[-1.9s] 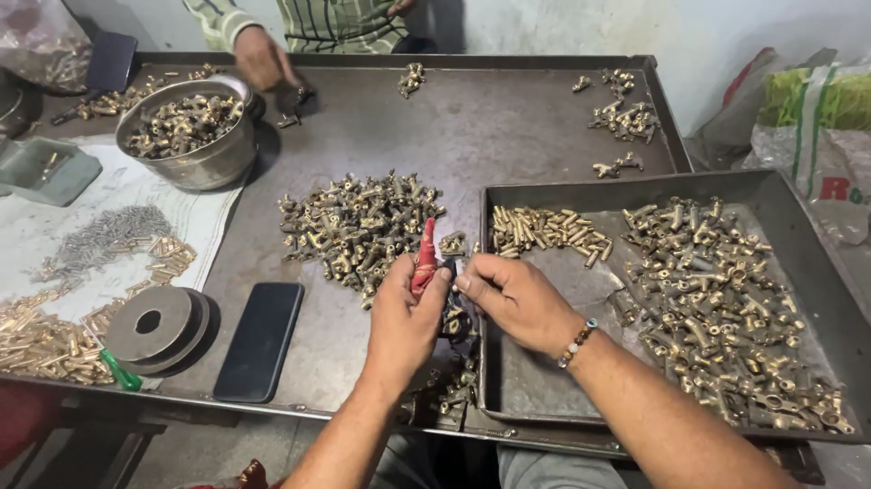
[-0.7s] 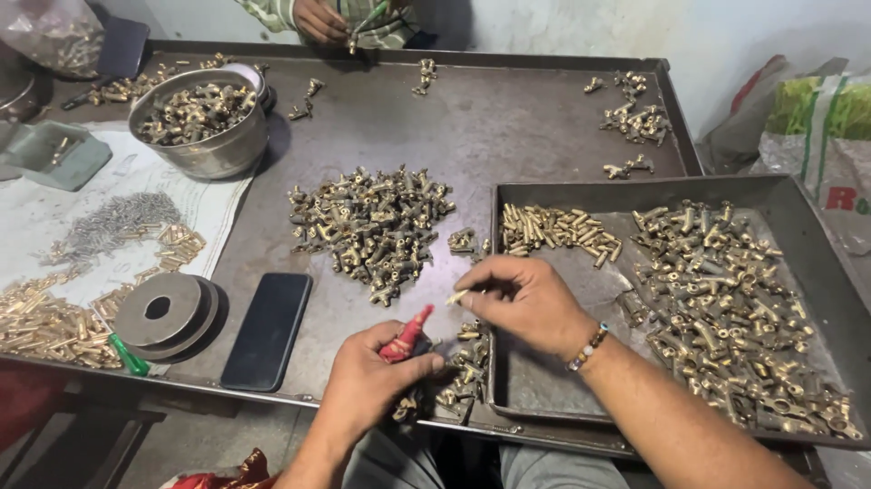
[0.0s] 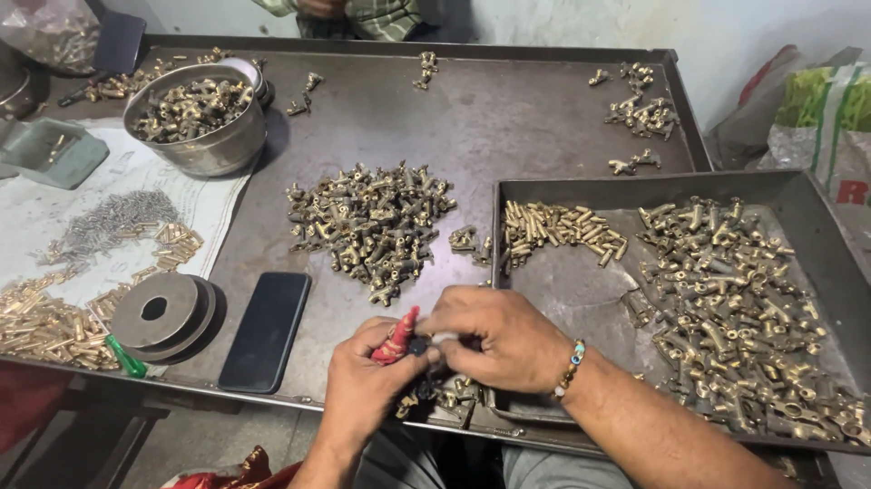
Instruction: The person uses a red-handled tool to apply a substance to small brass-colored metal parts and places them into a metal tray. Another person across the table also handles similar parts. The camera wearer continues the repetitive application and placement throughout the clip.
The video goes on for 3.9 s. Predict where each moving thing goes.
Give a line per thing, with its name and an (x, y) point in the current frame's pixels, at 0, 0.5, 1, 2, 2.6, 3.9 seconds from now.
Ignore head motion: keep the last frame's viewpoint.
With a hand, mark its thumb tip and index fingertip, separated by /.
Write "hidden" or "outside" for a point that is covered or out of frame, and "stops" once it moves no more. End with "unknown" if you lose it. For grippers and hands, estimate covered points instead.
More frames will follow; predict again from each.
red glue tube: (396, 338) (337, 278) (342, 281) (324, 280) (326, 304) (435, 353)
dark cloth rag: (421, 367) (361, 329) (362, 336) (369, 306) (375, 344) hidden
left hand: (434, 359)/(421, 346) (366, 285)/(340, 293) (363, 293)/(339, 281) (352, 293)/(337, 275) (342, 318)/(326, 300) (443, 376)/(432, 345)
right hand: (448, 348)/(419, 329) (506, 276)/(509, 261) (518, 272)/(522, 262) (487, 270)/(486, 257) (418, 331)/(405, 317) (469, 300)/(463, 288)

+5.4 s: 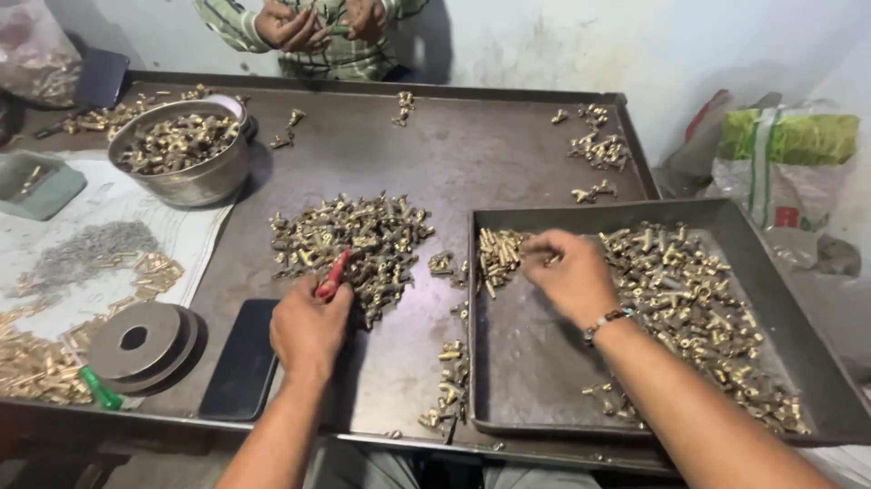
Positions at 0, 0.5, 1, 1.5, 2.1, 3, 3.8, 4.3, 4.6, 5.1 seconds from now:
red glue tube: (332, 277) (337, 287) (422, 292) (419, 314) (427, 305) (438, 295) (371, 283) (347, 276) (334, 286) (387, 343)
dark cloth rag: hidden (373, 333) (451, 334) (454, 381) hidden hidden hidden (364, 335) (373, 331) (412, 398)
small brass pin: hidden hidden (461, 305) (449, 329) (495, 263) (472, 290) hidden hidden hidden hidden
left hand: (345, 282)/(328, 288) (354, 297)/(343, 294) (433, 307)/(420, 284) (437, 329)/(435, 328) (438, 318)/(422, 314) (459, 309)/(435, 283) (392, 295)/(372, 273) (362, 287)/(340, 272) (360, 297)/(341, 293) (410, 378)/(390, 361)
right hand: (525, 260)/(525, 241) (488, 291)/(497, 278) (477, 305)/(472, 303) (454, 335)/(458, 338) (505, 272)/(504, 263) (485, 292)/(480, 280) (500, 298)/(490, 241) (591, 266)/(591, 252) (555, 284)/(577, 266) (533, 282)/(538, 275)

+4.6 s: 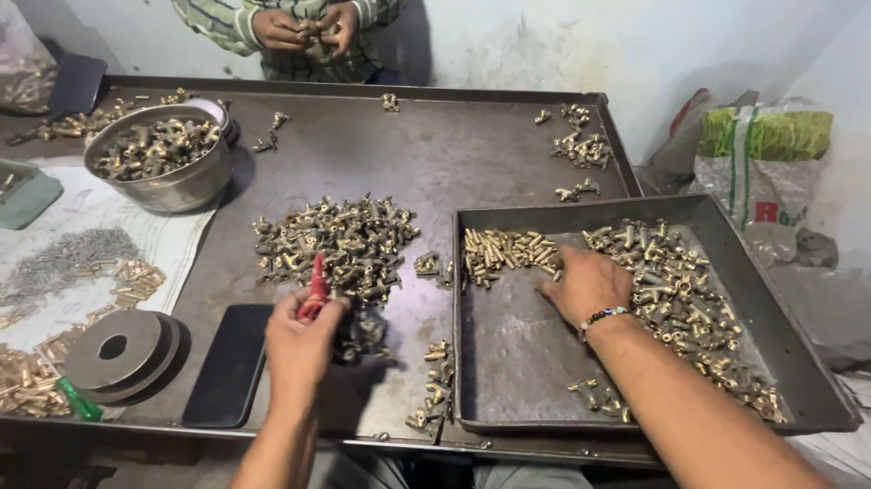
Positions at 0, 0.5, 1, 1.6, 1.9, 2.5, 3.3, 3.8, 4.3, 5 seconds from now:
red glue tube: (316, 289) (370, 346) (429, 335) (410, 328) (353, 309) (425, 337) (401, 339) (398, 345) (332, 315) (332, 311)
dark cloth rag: (357, 334) (396, 401) (453, 357) (448, 364) (405, 344) (410, 363) (418, 390) (419, 390) (369, 365) (365, 369)
small brass pin: hidden (506, 272) (490, 283) (470, 297) (460, 304) (455, 316) (445, 327) (430, 343) hidden hidden
left hand: (342, 300)/(323, 297) (394, 381)/(373, 364) (427, 349)/(436, 321) (432, 343)/(434, 347) (378, 319)/(372, 330) (432, 348)/(425, 329) (420, 349)/(417, 343) (416, 352)/(411, 342) (343, 319)/(328, 315) (350, 318)/(328, 321)
right hand: (538, 283)/(559, 265) (515, 281)/(521, 274) (468, 335)/(449, 332) (457, 341)/(452, 335) (471, 310)/(465, 317) (463, 321)/(460, 309) (457, 328)/(453, 310) (445, 343)/(437, 331) (453, 338)/(447, 320) (526, 278)/(541, 270)

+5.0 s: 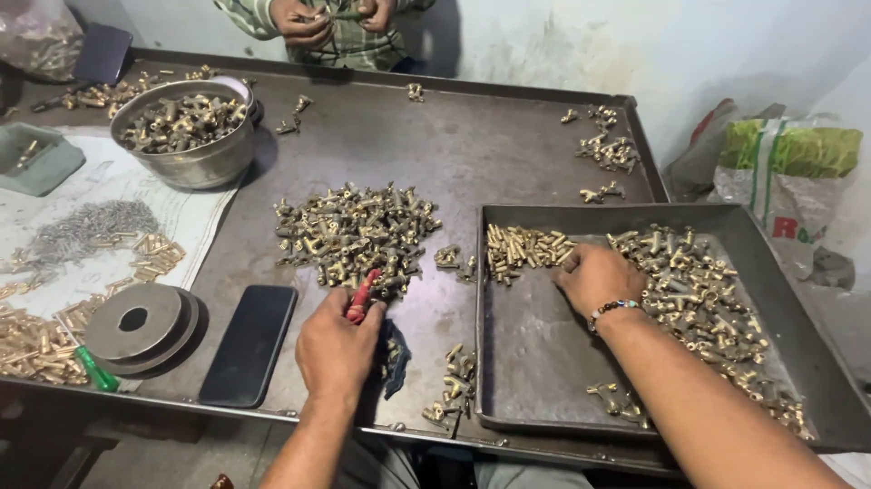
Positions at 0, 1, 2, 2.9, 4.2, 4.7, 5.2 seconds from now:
red glue tube: (361, 297) (448, 318) (435, 355) (419, 333) (358, 272) (332, 280) (373, 277)
dark cloth rag: (391, 357) (471, 375) (433, 407) (437, 395) (376, 330) (376, 325) (433, 309)
small brass pin: hidden hidden (484, 309) (486, 317) (448, 311) (448, 311) hidden
left hand: (379, 305)/(356, 307) (471, 330)/(444, 341) (450, 372)/(440, 347) (444, 343)/(445, 333) (378, 280)/(353, 279) (366, 291)/(349, 288) (423, 282)/(412, 279)
right hand: (554, 277)/(569, 271) (487, 331)/(479, 325) (500, 316)/(496, 311) (501, 323)/(495, 310) (497, 338)/(491, 310) (608, 280)/(600, 267) (515, 295)/(514, 289)

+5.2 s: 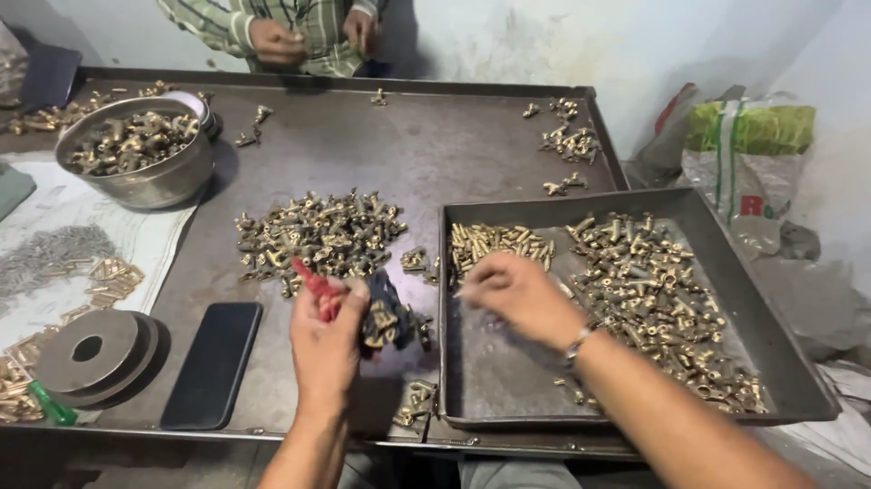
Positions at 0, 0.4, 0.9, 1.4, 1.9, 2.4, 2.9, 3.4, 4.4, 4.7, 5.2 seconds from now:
red glue tube: (320, 288) (397, 294) (391, 289) (389, 333) (409, 314) (382, 327) (379, 329) (306, 266) (388, 326) (397, 361) (373, 335)
dark cloth rag: (384, 315) (423, 340) (412, 331) (408, 348) (404, 363) (401, 377) (399, 375) hidden hidden hidden hidden
small brass pin: hidden hidden (437, 288) (441, 277) (441, 288) (426, 307) (410, 315) stops
left hand: (371, 290)/(361, 287) (419, 301)/(409, 308) (407, 302)/(394, 295) (396, 351)/(389, 332) (427, 334)/(401, 324) (407, 337)/(396, 329) (406, 338)/(396, 330) (328, 271)/(304, 272) (390, 348)/(382, 321) (400, 381)/(392, 366) (400, 348)/(384, 346)
right hand: (469, 294)/(469, 289) (436, 310)/(429, 304) (448, 281)/(437, 296) (454, 281)/(448, 276) (447, 291)/(443, 282) (432, 307)/(431, 299) (421, 329)/(408, 303) (439, 313)/(439, 292) (547, 262)/(557, 245) (539, 264)/(549, 245) (486, 275)/(481, 274)

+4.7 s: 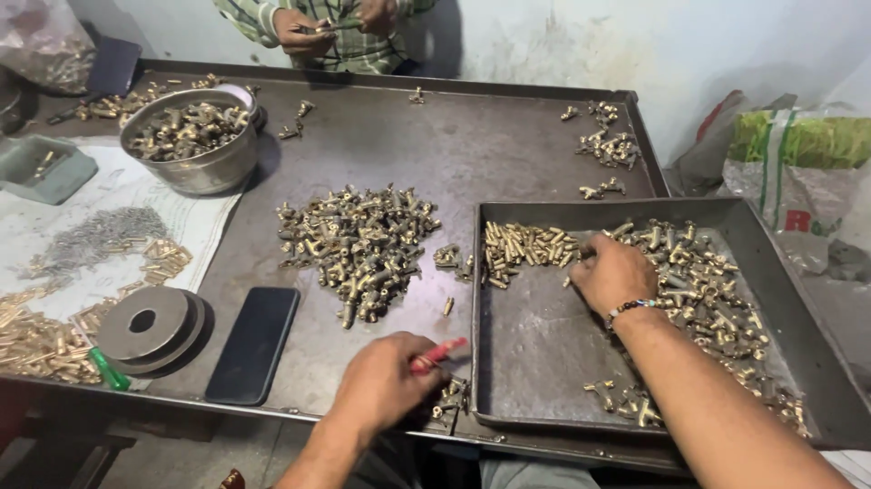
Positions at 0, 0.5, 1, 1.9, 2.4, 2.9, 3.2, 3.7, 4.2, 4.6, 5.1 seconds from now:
red glue tube: (434, 356) (413, 328) (428, 287) (424, 340) (430, 349) (380, 297) (333, 246) (376, 286) (434, 385) (447, 389) (376, 332)
dark cloth rag: hidden hidden (454, 360) (429, 398) (440, 396) (394, 353) hidden hidden hidden hidden hidden
small brass pin: (448, 306) (448, 306) (448, 306) (448, 306) (448, 306) (448, 306) (448, 306) (448, 306) (448, 306) (438, 292) (424, 272)
small brass pin: hidden (499, 283) (455, 324) (464, 329) (463, 335) hidden hidden hidden hidden hidden hidden
left hand: (437, 376)/(429, 361) (440, 344)/(423, 340) (449, 292)/(428, 276) (448, 352)/(431, 345) (449, 357)/(442, 340) (403, 302)/(388, 295) (356, 254)/(330, 263) (389, 299)/(376, 286) (445, 409)/(431, 390) (447, 409)/(438, 391) (408, 342)/(393, 346)
right hand: (577, 270)/(588, 252) (526, 277)/(521, 276) (456, 326)/(453, 327) (478, 328)/(472, 314) (475, 333)/(480, 329) (506, 302)/(501, 275) (545, 270)/(544, 254) (536, 288)/(537, 276) (461, 302)/(448, 298) (455, 296)/(454, 297) (429, 274)/(435, 268)

